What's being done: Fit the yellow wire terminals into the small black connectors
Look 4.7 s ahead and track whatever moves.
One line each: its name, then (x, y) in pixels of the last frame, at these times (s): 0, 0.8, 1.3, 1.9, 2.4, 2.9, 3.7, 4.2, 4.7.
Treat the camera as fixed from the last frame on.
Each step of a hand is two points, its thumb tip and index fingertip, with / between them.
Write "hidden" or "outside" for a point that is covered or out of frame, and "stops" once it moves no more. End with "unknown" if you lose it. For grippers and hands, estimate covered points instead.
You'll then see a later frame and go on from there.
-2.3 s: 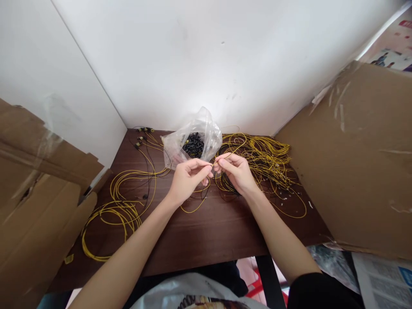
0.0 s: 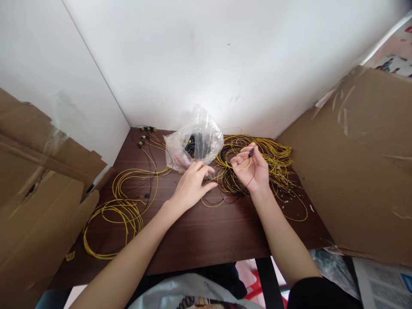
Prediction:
small black connector: (251, 153) (215, 170) (215, 172) (178, 146) (172, 146) (161, 140) (158, 145) (157, 144) (206, 165)
yellow and black wire pair: (233, 170) (217, 176) (220, 174) (186, 162) (180, 161) (187, 171) (203, 174) (184, 177) (199, 185)
left hand: (216, 182)/(214, 174) (216, 171)/(216, 173) (218, 173)/(217, 176) (180, 140)/(181, 145) (171, 136)/(172, 141) (160, 135)/(161, 140) (157, 143)/(158, 143) (157, 142)/(158, 143) (208, 167)/(208, 169)
right hand: (253, 146)/(253, 145) (220, 163)/(219, 161) (232, 155)/(233, 154) (228, 160)/(228, 168) (188, 207)/(186, 192) (213, 184)/(213, 182) (306, 231)/(304, 222) (267, 232)/(248, 236) (214, 167)/(208, 164)

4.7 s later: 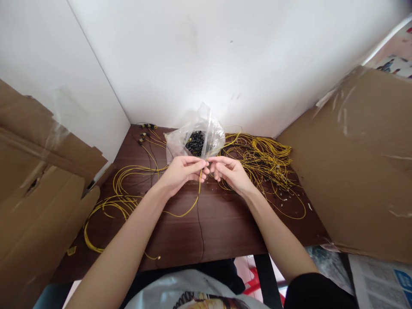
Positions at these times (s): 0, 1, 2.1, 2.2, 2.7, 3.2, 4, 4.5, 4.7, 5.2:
small black connector: (207, 162) (218, 171) (210, 162) (209, 162) (211, 164) (209, 164) (210, 166) (213, 162) (203, 157) (209, 163)
yellow and black wire pair: (200, 182) (213, 184) (212, 169) (212, 169) (204, 180) (209, 171) (210, 171) (211, 180) (201, 175) (211, 169)
left hand: (209, 164)/(209, 166) (221, 172)/(219, 176) (213, 165)/(211, 157) (213, 166)/(212, 159) (215, 169)/(214, 167) (211, 169)/(212, 164) (209, 169)/(213, 167) (214, 164)/(214, 164) (208, 161)/(206, 158) (207, 163)/(211, 162)
right hand: (215, 165)/(209, 161) (219, 161)/(223, 169) (216, 164)/(217, 163) (215, 165)/(215, 165) (216, 162)/(217, 162) (213, 162)/(214, 164) (213, 163)/(214, 166) (218, 160)/(216, 159) (211, 174)/(210, 178) (215, 163)/(213, 162)

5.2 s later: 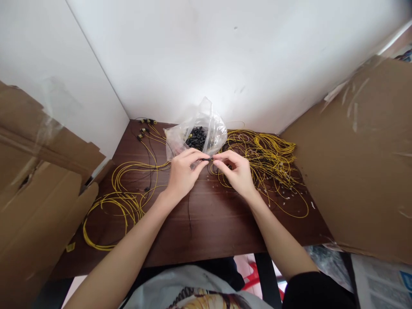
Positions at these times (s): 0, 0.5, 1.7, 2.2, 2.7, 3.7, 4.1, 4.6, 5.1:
yellow and black wire pair: (211, 167) (212, 167) (213, 168) (212, 167) (212, 167) (213, 165) (213, 166) (215, 159) (223, 152)
right hand: (216, 161)/(214, 159) (215, 162)/(215, 167) (213, 162)/(212, 160) (214, 161)/(212, 161) (214, 160)/(215, 163) (215, 160)/(214, 161) (213, 163)/(215, 164) (220, 159)/(221, 162) (241, 147)/(242, 150)

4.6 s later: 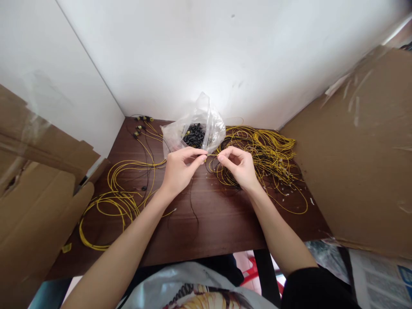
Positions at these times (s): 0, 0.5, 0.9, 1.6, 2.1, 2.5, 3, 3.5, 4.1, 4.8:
small black connector: (205, 155) (204, 155) (203, 156) (196, 149) (208, 159) (211, 161) (213, 162) (207, 156) (215, 156) (210, 157)
yellow and black wire pair: (212, 156) (221, 149) (224, 147) (210, 159) (212, 170) (217, 168) (213, 169) (217, 157) (219, 168) (218, 166)
left hand: (207, 158)/(209, 154) (206, 157)/(207, 153) (207, 160)/(207, 156) (198, 150)/(197, 148) (208, 160)/(209, 156) (213, 164)/(217, 163) (213, 163)/(216, 162) (208, 157)/(210, 155) (211, 163)/(217, 157) (207, 159)/(208, 160)
right hand: (218, 156)/(219, 159) (239, 144)/(240, 147) (251, 139)/(251, 141) (242, 153)/(243, 148) (212, 161)/(211, 161) (254, 134)/(242, 137) (215, 164)/(218, 171) (229, 154)/(238, 165) (217, 159)/(213, 157) (214, 157)/(213, 157)

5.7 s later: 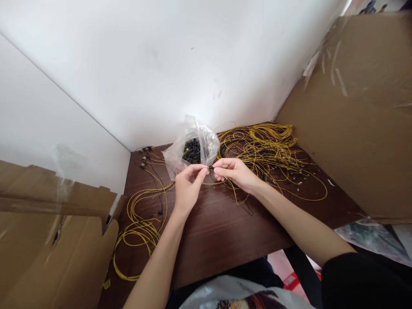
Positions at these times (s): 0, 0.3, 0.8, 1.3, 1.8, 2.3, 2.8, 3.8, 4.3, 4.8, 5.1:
small black connector: (210, 167) (220, 156) (215, 161) (211, 165) (210, 171) (205, 170) (207, 170) (214, 173) (213, 171) (209, 170) (203, 167)
yellow and black wire pair: (220, 176) (216, 161) (210, 163) (222, 176) (222, 182) (219, 176) (219, 175) (223, 183) (225, 180) (224, 173) (220, 170)
left hand: (208, 170)/(208, 168) (206, 167)/(209, 169) (195, 163)/(197, 165) (204, 169)/(196, 157) (209, 174)/(212, 171) (206, 171)/(209, 169) (207, 172)/(210, 170) (214, 175)/(217, 174) (213, 173)/(213, 169) (209, 170)/(208, 167) (205, 168)/(205, 166)
right hand: (214, 171)/(213, 170) (222, 161)/(219, 158) (219, 166)/(216, 163) (215, 168)/(216, 170) (212, 175)/(212, 174) (215, 173)/(219, 176) (217, 171)/(222, 175) (214, 176)/(219, 180) (220, 174)/(219, 179) (231, 172)/(229, 176) (225, 164)/(220, 172)

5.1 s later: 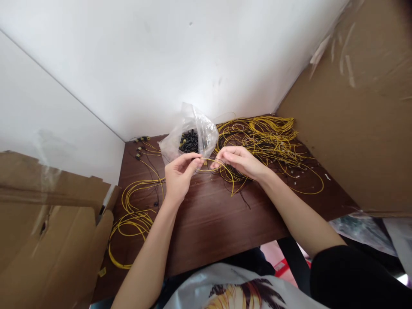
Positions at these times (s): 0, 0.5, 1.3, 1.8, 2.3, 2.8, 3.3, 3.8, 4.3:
small black connector: (200, 158) (211, 165) (202, 160) (200, 159) (203, 161) (200, 159) (197, 157) (208, 161) (207, 161)
yellow and black wire pair: (218, 162) (224, 174) (219, 161) (216, 160) (219, 162) (220, 161) (218, 160) (220, 170) (220, 171)
left hand: (202, 160)/(202, 157) (211, 167)/(213, 164) (203, 162)/(203, 158) (202, 162)/(201, 158) (204, 164)/(204, 160) (202, 162)/(201, 159) (199, 160)/(198, 157) (208, 164)/(208, 160) (211, 167)/(207, 153)
right hand: (223, 156)/(218, 164) (213, 168)/(214, 170) (221, 160)/(227, 165) (220, 159)/(222, 163) (223, 160)/(229, 164) (229, 154)/(236, 160) (230, 153)/(238, 158) (216, 159)/(213, 156) (213, 159)/(216, 165)

